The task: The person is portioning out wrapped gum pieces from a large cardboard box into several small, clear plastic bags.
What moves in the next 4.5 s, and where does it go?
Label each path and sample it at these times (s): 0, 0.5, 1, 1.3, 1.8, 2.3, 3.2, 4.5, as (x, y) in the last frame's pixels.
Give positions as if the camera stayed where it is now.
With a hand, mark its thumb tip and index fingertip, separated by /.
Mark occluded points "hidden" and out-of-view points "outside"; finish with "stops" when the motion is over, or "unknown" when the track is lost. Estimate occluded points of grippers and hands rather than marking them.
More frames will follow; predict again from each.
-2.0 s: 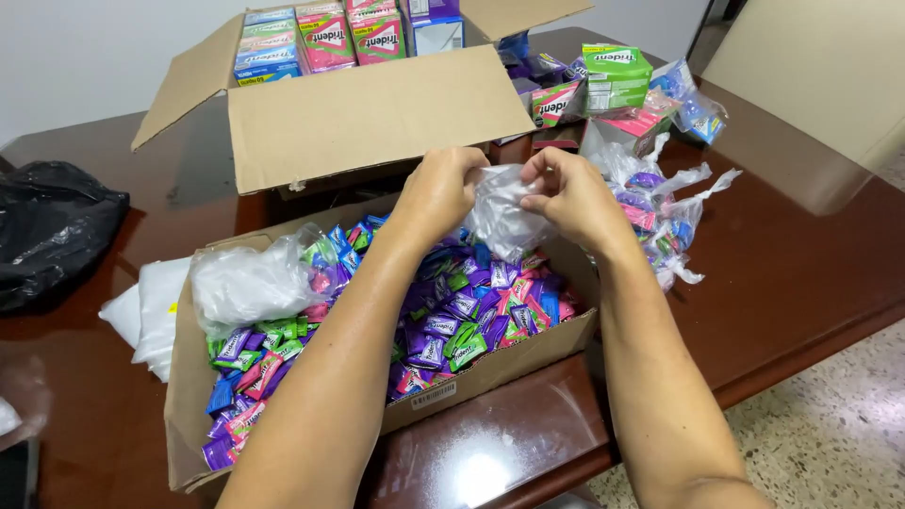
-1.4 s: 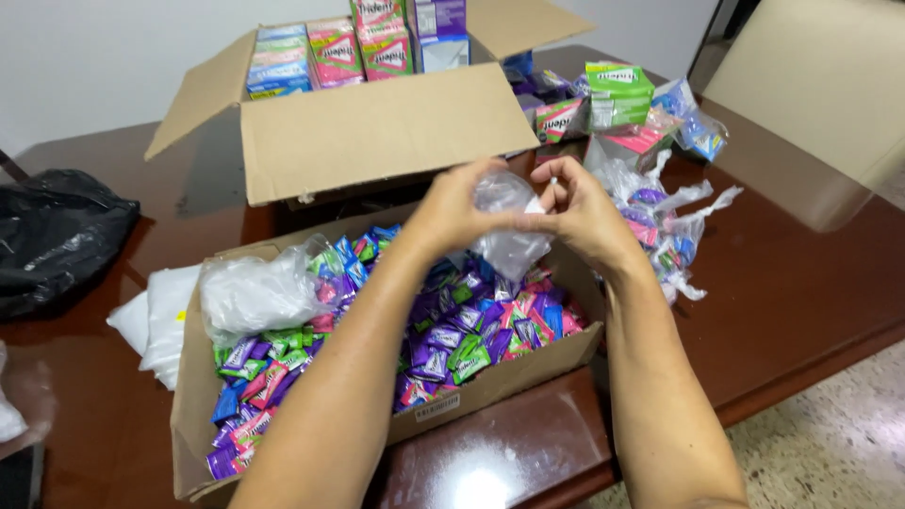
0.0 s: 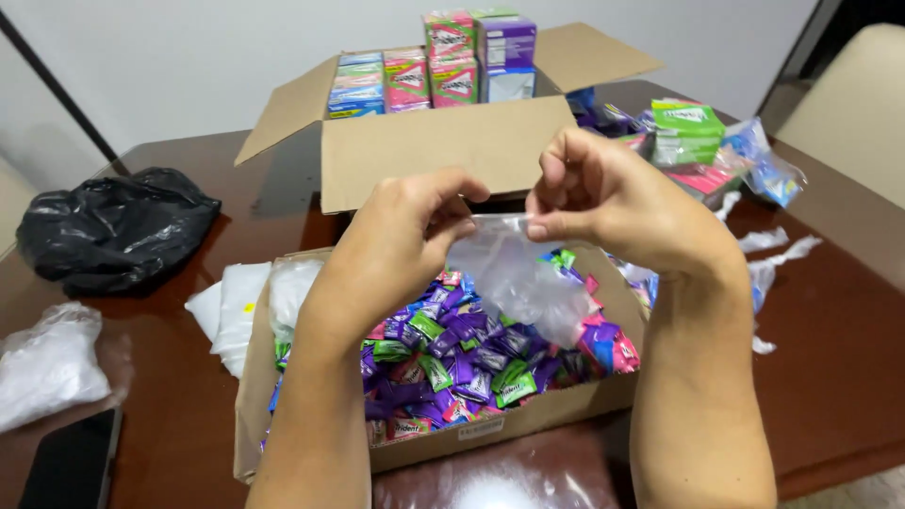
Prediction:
small clear plastic bag: (516, 276) (447, 219) (412, 240) (409, 258) (419, 229) (408, 230) (405, 249) (427, 271)
crumpled clear plastic bags: hidden (518, 335) (518, 335) (504, 270) (519, 311) stops
left hand: (471, 225)/(486, 208) (497, 197)/(441, 241) (346, 216)/(370, 205) (354, 222)/(384, 226) (360, 221)/(403, 219) (346, 225)/(396, 189) (350, 241)/(411, 226) (391, 273)/(432, 213)
right hand: (530, 230)/(557, 190) (464, 235)/(496, 197) (481, 306)/(488, 306) (508, 316)/(497, 308) (472, 347)/(458, 323) (495, 338)/(476, 324) (459, 324)/(453, 340) (470, 253)/(438, 258)

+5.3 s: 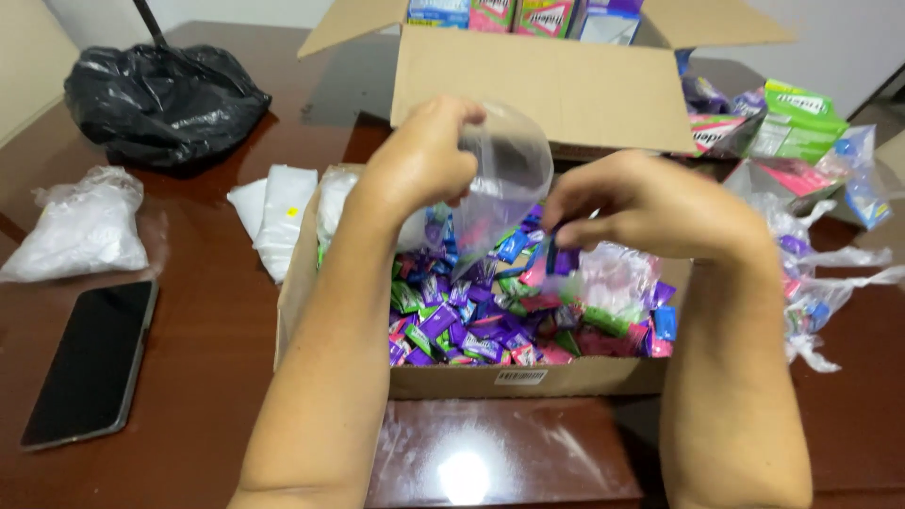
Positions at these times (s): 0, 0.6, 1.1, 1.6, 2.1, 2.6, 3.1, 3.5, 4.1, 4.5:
small clear plastic bag: (498, 177) (537, 232) (522, 225) (527, 228) (517, 222) (501, 207) (527, 208) (519, 204) (508, 186) (520, 222)
blue and purple wrapped gum pieces: (560, 254) (555, 163) (553, 161) (563, 169) (552, 148) (561, 151) (551, 185) hidden hidden hidden
left hand: (444, 177)/(479, 117) (536, 179)/(542, 186) (544, 165)/(530, 174) (562, 172)/(540, 189) (560, 134)/(545, 156) (483, 149)/(516, 126) (500, 171)/(544, 126) (473, 167)/(511, 110) (441, 146)/(475, 145) (466, 172)/(494, 182)
right hand: (558, 243)/(552, 239) (573, 152)/(591, 122) (560, 156)/(575, 127) (573, 166)/(590, 137) (558, 162)/(611, 141) (581, 144)/(629, 125) (559, 153)/(570, 140) (559, 166)/(543, 147) (496, 305)/(484, 301) (546, 183)/(552, 155)

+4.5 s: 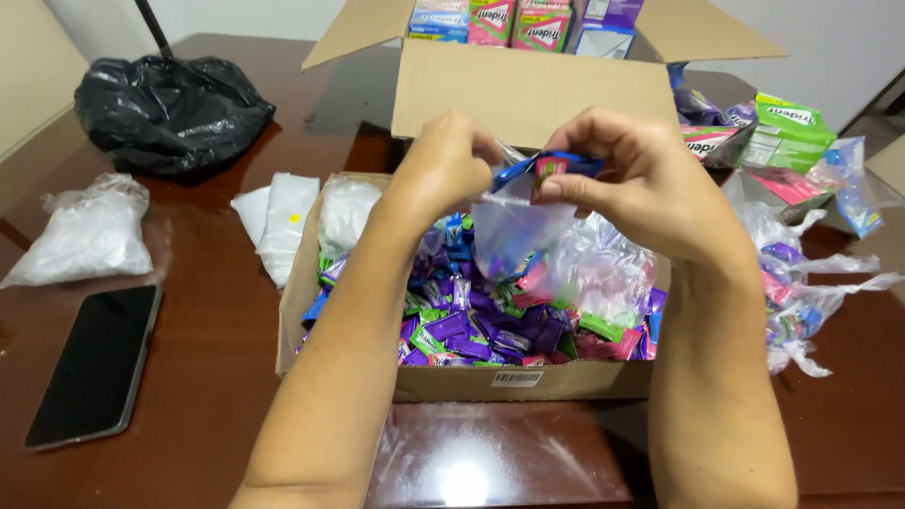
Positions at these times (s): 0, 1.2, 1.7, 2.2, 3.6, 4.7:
small clear plastic bag: (518, 229) (533, 209) (514, 221) (482, 169) (499, 207) (492, 183)
blue and pink wrapped gum pieces: (549, 170) (585, 136) (500, 248) hidden hidden hidden
left hand: (466, 180)/(492, 190) (509, 156)/(541, 145) (499, 163)/(532, 128) (437, 125)/(463, 84) (459, 154)/(501, 122) (445, 141)/(483, 102)
right hand: (542, 190)/(548, 164) (560, 153)/(567, 137) (534, 167)/(537, 137) (541, 303)/(524, 289) (583, 341)/(589, 279) (602, 368)/(607, 327)

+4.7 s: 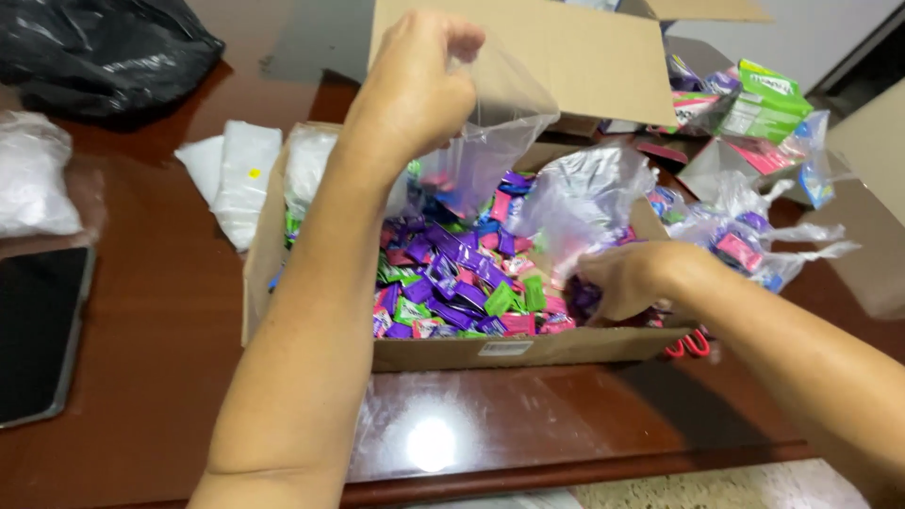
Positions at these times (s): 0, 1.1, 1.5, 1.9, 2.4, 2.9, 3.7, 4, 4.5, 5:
small clear plastic bag: (488, 134) (456, 131) (458, 124) (462, 147) (492, 159) (490, 151) (477, 132) (486, 139) (488, 150) (482, 133)
pink wrapped gum pieces: hidden hidden (501, 215) (541, 121) (543, 48) (530, 45) hidden hidden hidden hidden
left hand: (439, 82)/(481, 39) (420, 51)/(456, 11) (418, 52)/(453, 11) (456, 53)/(487, 27) (513, 83)/(523, 97) (472, 82)/(504, 74) (435, 75)/(482, 36) (451, 87)/(497, 50) (456, 93)/(503, 55) (442, 79)/(489, 43)
right hand: (588, 332)/(592, 291) (503, 269)/(473, 239) (515, 225)/(491, 224) (568, 115)/(535, 74) (544, 49)/(530, 51) (559, 30)/(540, 32) (554, 272)/(550, 275) (594, 169)/(572, 181) (546, 246)/(536, 244) (570, 233)/(531, 215)

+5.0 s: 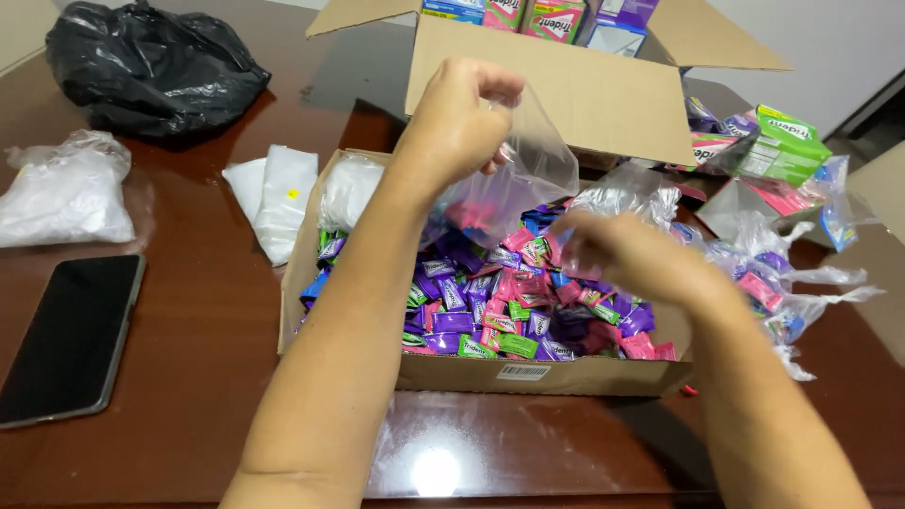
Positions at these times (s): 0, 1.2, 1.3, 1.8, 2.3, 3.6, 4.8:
small clear plastic bag: (512, 170) (520, 179) (529, 190) (531, 194) (525, 192) (626, 143) (698, 96)
green wrapped gum piece: hidden (573, 219) (571, 168) hidden hidden hidden hidden
left hand: (479, 121)/(522, 90) (488, 132)/(534, 97) (511, 134)/(546, 105) (502, 137)/(546, 114) (499, 138)/(542, 113) (600, 224)/(624, 229) (622, 111)/(665, 126)
right hand: (590, 266)/(553, 246) (569, 198)/(569, 197) (555, 153)/(568, 147) (620, 325)/(601, 305) (649, 248)/(625, 251) (677, 39)/(681, 107) (577, 198)/(650, 191)

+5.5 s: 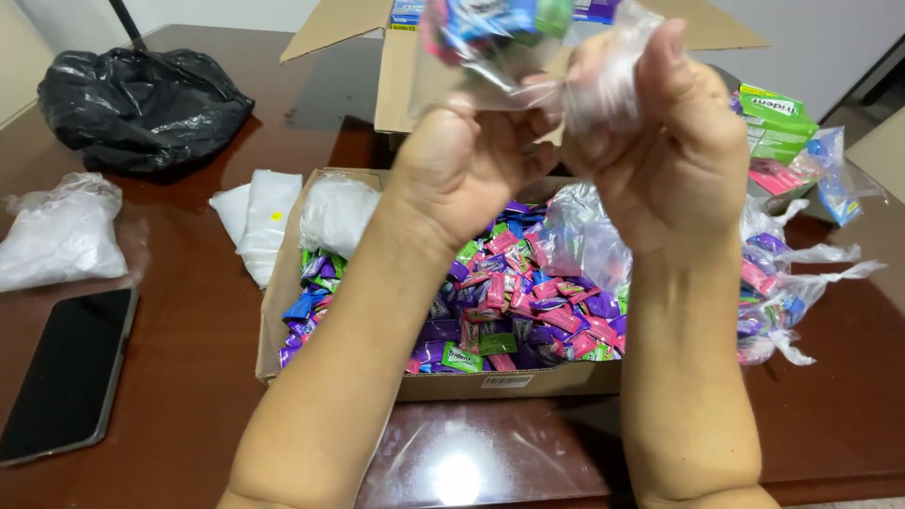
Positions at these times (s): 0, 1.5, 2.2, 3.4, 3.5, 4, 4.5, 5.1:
small clear plastic bag: (502, 42) (532, 145) (540, 156) (525, 147) (533, 152) (538, 164) (554, 159) (552, 193)
left hand: (540, 93)/(541, 78) (498, 141)/(521, 104) (520, 125)/(566, 94) (548, 75)/(531, 84) (561, 75)/(560, 74) (577, 158)/(550, 186) (572, 127)/(580, 139) (555, 107)/(553, 146)
right hand: (674, 30)/(583, 83) (562, 119)/(542, 116) (549, 123)/(588, 91) (556, 94)/(553, 104) (557, 85)/(567, 110) (597, 74)/(581, 80) (637, 67)/(618, 69) (561, 102)/(554, 99)

